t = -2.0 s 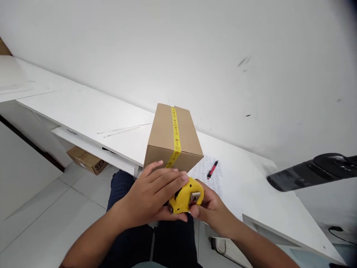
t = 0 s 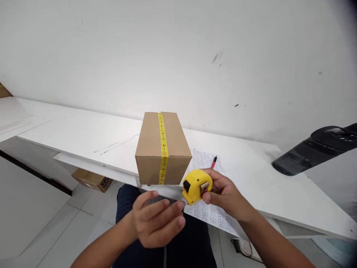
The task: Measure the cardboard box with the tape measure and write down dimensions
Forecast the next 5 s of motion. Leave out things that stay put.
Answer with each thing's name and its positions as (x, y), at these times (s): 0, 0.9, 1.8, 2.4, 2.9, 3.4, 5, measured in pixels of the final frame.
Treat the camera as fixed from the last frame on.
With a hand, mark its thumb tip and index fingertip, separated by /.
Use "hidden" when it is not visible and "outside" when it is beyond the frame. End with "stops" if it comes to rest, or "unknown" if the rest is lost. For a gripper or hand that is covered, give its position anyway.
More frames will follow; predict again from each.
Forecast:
brown cardboard box with yellow tape: (163, 149) (163, 143) (169, 148) (169, 148) (169, 148) (169, 148) (169, 160)
yellow tape measure: (196, 186) (214, 161) (199, 184) (236, 134) (225, 135) (234, 152) (184, 207)
left hand: (169, 211)/(179, 220) (180, 168)/(182, 157) (176, 195)/(181, 195) (116, 151)/(120, 145) (138, 155)/(140, 144) (133, 177)/(136, 178) (136, 109)/(142, 114)
right hand: (201, 196)/(192, 178) (216, 158)/(219, 166) (198, 204)/(199, 177) (237, 139)/(245, 124) (226, 140)/(232, 126) (233, 160)/(230, 142) (180, 225)/(182, 205)

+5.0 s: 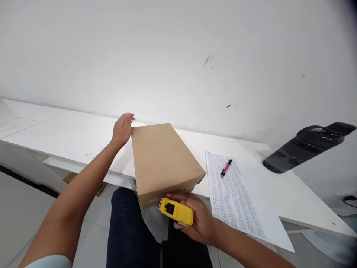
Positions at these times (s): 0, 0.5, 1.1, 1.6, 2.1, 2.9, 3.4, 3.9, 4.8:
brown cardboard box with yellow tape: (163, 162) (165, 163) (165, 163) (165, 163) (165, 163) (159, 145) (161, 152) (158, 129) (158, 129)
yellow tape measure: (177, 211) (180, 210) (222, 167) (206, 151) (199, 148) (192, 130) (165, 118) stops
red and black pen: (226, 168) (226, 168) (226, 168) (226, 168) (226, 168) (226, 168) (226, 168) (226, 168) (223, 136)
sheet of paper with handwriting: (240, 195) (240, 195) (240, 195) (240, 195) (240, 195) (240, 195) (240, 195) (226, 188) (199, 194)
right hand: (173, 230)/(175, 209) (186, 236)/(179, 194) (225, 175)/(229, 153) (211, 155)/(207, 142) (204, 155)/(203, 140) (195, 139)/(193, 135) (187, 131)/(185, 129) (225, 160)/(217, 155) (221, 154)/(225, 153)

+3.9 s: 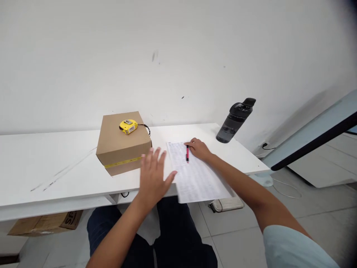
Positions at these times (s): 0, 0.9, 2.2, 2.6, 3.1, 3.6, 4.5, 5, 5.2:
red and black pen: (187, 153) (189, 137) (191, 144) (192, 144) (192, 145) (194, 145) (192, 147) (184, 143) (183, 140)
sheet of paper with handwriting: (195, 170) (179, 172) stops
left hand: (168, 166)/(161, 149) (171, 152)/(168, 145) stops
right hand: (189, 147)/(183, 145) (185, 142)/(188, 141) (182, 154)/(183, 155) (182, 153)/(183, 155) (182, 153)/(183, 155) (183, 153)/(184, 156) (181, 147)/(180, 148) (192, 142)/(187, 139) (191, 139)/(186, 136)

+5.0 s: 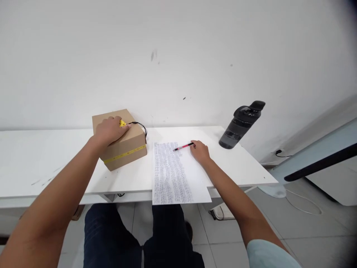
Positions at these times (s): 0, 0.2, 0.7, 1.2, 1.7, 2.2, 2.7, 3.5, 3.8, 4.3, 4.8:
brown cardboard box with yellow tape: (120, 141) (120, 141) (120, 141) (120, 141) (120, 141) (120, 141) (120, 141) (115, 146) (104, 156) (91, 169) (91, 169)
yellow tape measure: (122, 124) (120, 131) (142, 171) (153, 123) (146, 123) (146, 128) (152, 150) (162, 155) (173, 159) (167, 160) (135, 183)
red and black pen: (184, 146) (182, 143) (165, 166) stops
left hand: (130, 123)/(122, 121) (127, 134)/(120, 121) (138, 188)/(139, 175) (74, 154)/(80, 148) (96, 156)/(101, 146) (97, 157)/(101, 149) (112, 190)/(105, 164) (141, 153)/(135, 143) (117, 179)/(118, 160) (87, 187)/(65, 165) (119, 211)/(112, 199)
right hand: (192, 145)/(188, 142) (190, 142)/(186, 139) (130, 188)/(134, 162) (153, 124)/(155, 112) (147, 123)/(147, 116) (140, 126)/(147, 122) (148, 158)/(153, 149) (154, 159)/(156, 154) (164, 162)/(169, 157) (156, 174)/(162, 156) (123, 199)/(131, 182)

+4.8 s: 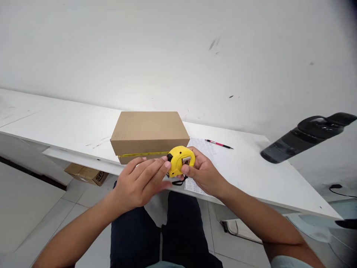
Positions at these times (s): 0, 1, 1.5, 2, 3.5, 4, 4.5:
yellow tape measure: (181, 161) (198, 124) (209, 129) (176, 184) (212, 174) (204, 205) (200, 197)
left hand: (167, 180)/(167, 167) (114, 141)/(116, 130) (110, 159)/(111, 157) (164, 201)/(161, 202) unknown
right hand: (180, 169)/(179, 159) (196, 129)/(198, 115) (206, 133)/(206, 120) (178, 192)/(175, 174) (210, 177)/(207, 168) (203, 237)/(202, 195) (200, 221)/(196, 185)

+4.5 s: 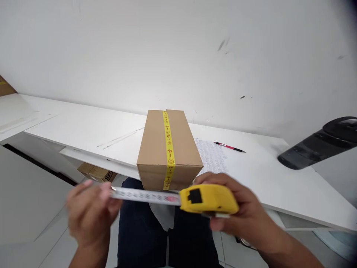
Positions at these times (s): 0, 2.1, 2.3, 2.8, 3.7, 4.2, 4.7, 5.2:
yellow tape measure: (209, 199) (198, 233) (197, 230) (233, 204) (214, 139) (218, 142) stops
red and black pen: (229, 147) (229, 147) (229, 147) (229, 147) (249, 152) (249, 148) (248, 152) (249, 152)
left hand: (112, 188)/(108, 185) (180, 246)/(190, 237) (193, 245)/(194, 217) (241, 228)/(241, 195) (222, 142)/(214, 141) (224, 145)/(213, 144) (226, 147)/(214, 146) (227, 147)/(214, 146)
right hand: (208, 224)/(204, 187) (210, 245)/(202, 223) (201, 235)/(191, 228) (258, 145)/(258, 138) (233, 141)/(227, 148) (230, 142)/(234, 152) (228, 147)/(234, 155) (228, 147)/(234, 155)

